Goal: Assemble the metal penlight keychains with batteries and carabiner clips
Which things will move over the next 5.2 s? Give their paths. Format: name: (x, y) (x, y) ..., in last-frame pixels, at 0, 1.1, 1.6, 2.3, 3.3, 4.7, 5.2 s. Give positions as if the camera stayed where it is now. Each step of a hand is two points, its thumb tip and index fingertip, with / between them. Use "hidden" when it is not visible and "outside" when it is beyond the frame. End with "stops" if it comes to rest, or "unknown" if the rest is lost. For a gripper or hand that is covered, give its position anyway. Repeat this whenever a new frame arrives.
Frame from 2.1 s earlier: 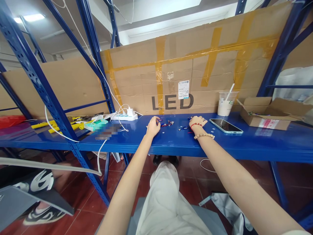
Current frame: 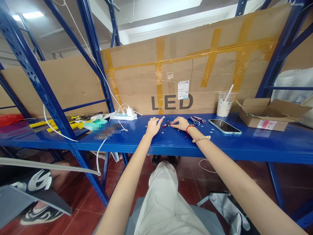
blue metal penlight body: (158, 121) (159, 121) (159, 121) (159, 121) (150, 118) (157, 119) (160, 121)
left hand: (162, 119)/(161, 124) (161, 120)/(163, 121) (161, 120)/(163, 123) (161, 121)/(163, 123) (150, 116)/(152, 117) (158, 118)/(161, 119) (162, 120)/(164, 122)
right hand: (171, 125)/(171, 125) (163, 118)/(163, 119) (163, 118)/(163, 118) (162, 121)/(163, 121) (160, 128)/(158, 126) (161, 130)/(161, 130) (165, 117)/(163, 116)

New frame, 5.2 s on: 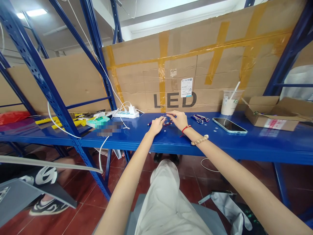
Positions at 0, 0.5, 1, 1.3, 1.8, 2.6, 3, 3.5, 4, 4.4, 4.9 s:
blue metal penlight body: (162, 119) (162, 119) (162, 120) (162, 120) (161, 120) (152, 116) (152, 116) (150, 116) (151, 116) (155, 116) (158, 117)
left hand: (164, 118)/(167, 121) (164, 118)/(166, 120) (163, 118)/(166, 120) (164, 118)/(166, 120) (163, 119)/(166, 122) (152, 114)/(154, 116) (152, 114)/(154, 116) (151, 114)/(153, 116) (151, 114)/(154, 115) (156, 114)/(158, 115) (162, 117)/(163, 115)
right hand: (168, 115)/(165, 114) (166, 117)/(166, 117) (166, 117)/(165, 117) (165, 117)/(165, 118) (164, 119)/(165, 120) (163, 126)/(157, 125) (162, 128)/(157, 128) (162, 127)/(161, 127) (163, 127)/(162, 128) (162, 128)/(163, 128) (163, 125)/(164, 125)

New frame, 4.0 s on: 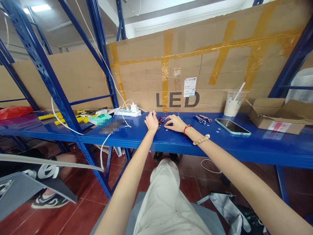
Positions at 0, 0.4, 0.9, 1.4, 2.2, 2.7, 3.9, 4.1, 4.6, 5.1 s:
blue metal penlight body: (154, 114) (157, 115) (160, 116) (162, 119) (160, 118) (163, 119) (165, 120) (166, 120) (165, 120) (163, 118)
left hand: (154, 112)/(157, 114) (158, 112)/(160, 114) (165, 116)/(165, 114) (166, 119)/(166, 118) (164, 117)/(164, 118) (168, 120)/(168, 119) (169, 120)/(170, 122) (169, 120)/(170, 121) (169, 120)/(169, 121) (166, 118)/(167, 116)
right hand: (165, 126)/(164, 127) (164, 128)/(165, 127) (165, 124)/(166, 124) (168, 116)/(166, 116) (169, 123)/(169, 122) (169, 124)/(170, 124) (169, 112)/(168, 115) (169, 114)/(169, 115) (170, 116)/(167, 115) (171, 113)/(171, 114)

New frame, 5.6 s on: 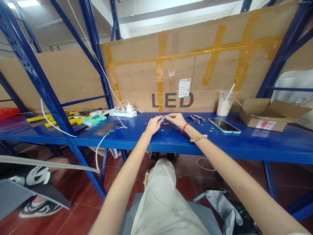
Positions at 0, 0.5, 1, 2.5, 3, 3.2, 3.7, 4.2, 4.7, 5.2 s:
small penlight end cap with clip: (165, 117) (168, 122) (169, 120) (167, 117) (167, 118) (166, 118) (164, 118) (165, 121) (164, 125) (170, 122)
right hand: (164, 117)/(164, 117) (165, 122)/(167, 124) (167, 120)/(168, 122) (167, 119)/(166, 117) (166, 118)/(165, 118) (164, 117)/(164, 121) (163, 116)/(164, 125) (163, 121)/(165, 125) (163, 129)/(163, 128) (171, 122)/(171, 122)

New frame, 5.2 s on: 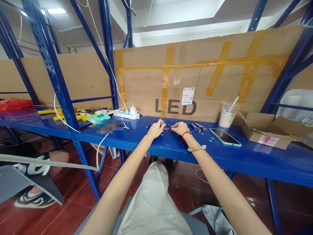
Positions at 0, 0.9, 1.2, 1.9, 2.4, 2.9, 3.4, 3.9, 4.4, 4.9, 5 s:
right hand: (171, 128)/(172, 128) (175, 123)/(175, 125) (172, 127)/(172, 124) (173, 128)/(171, 127) (172, 128)/(170, 126) (168, 121)/(167, 122) stops

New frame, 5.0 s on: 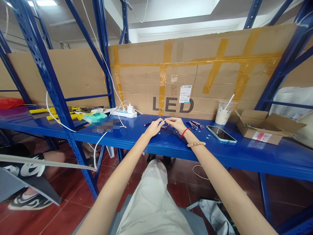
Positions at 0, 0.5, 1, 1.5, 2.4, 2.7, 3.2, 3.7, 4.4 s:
right hand: (164, 120)/(164, 120) (165, 123)/(165, 124) (165, 126)/(165, 127) (165, 124)/(167, 127) (165, 120)/(166, 124) (166, 121)/(165, 120) (165, 123)/(166, 124) (164, 124)/(165, 126) (164, 123)/(166, 127)

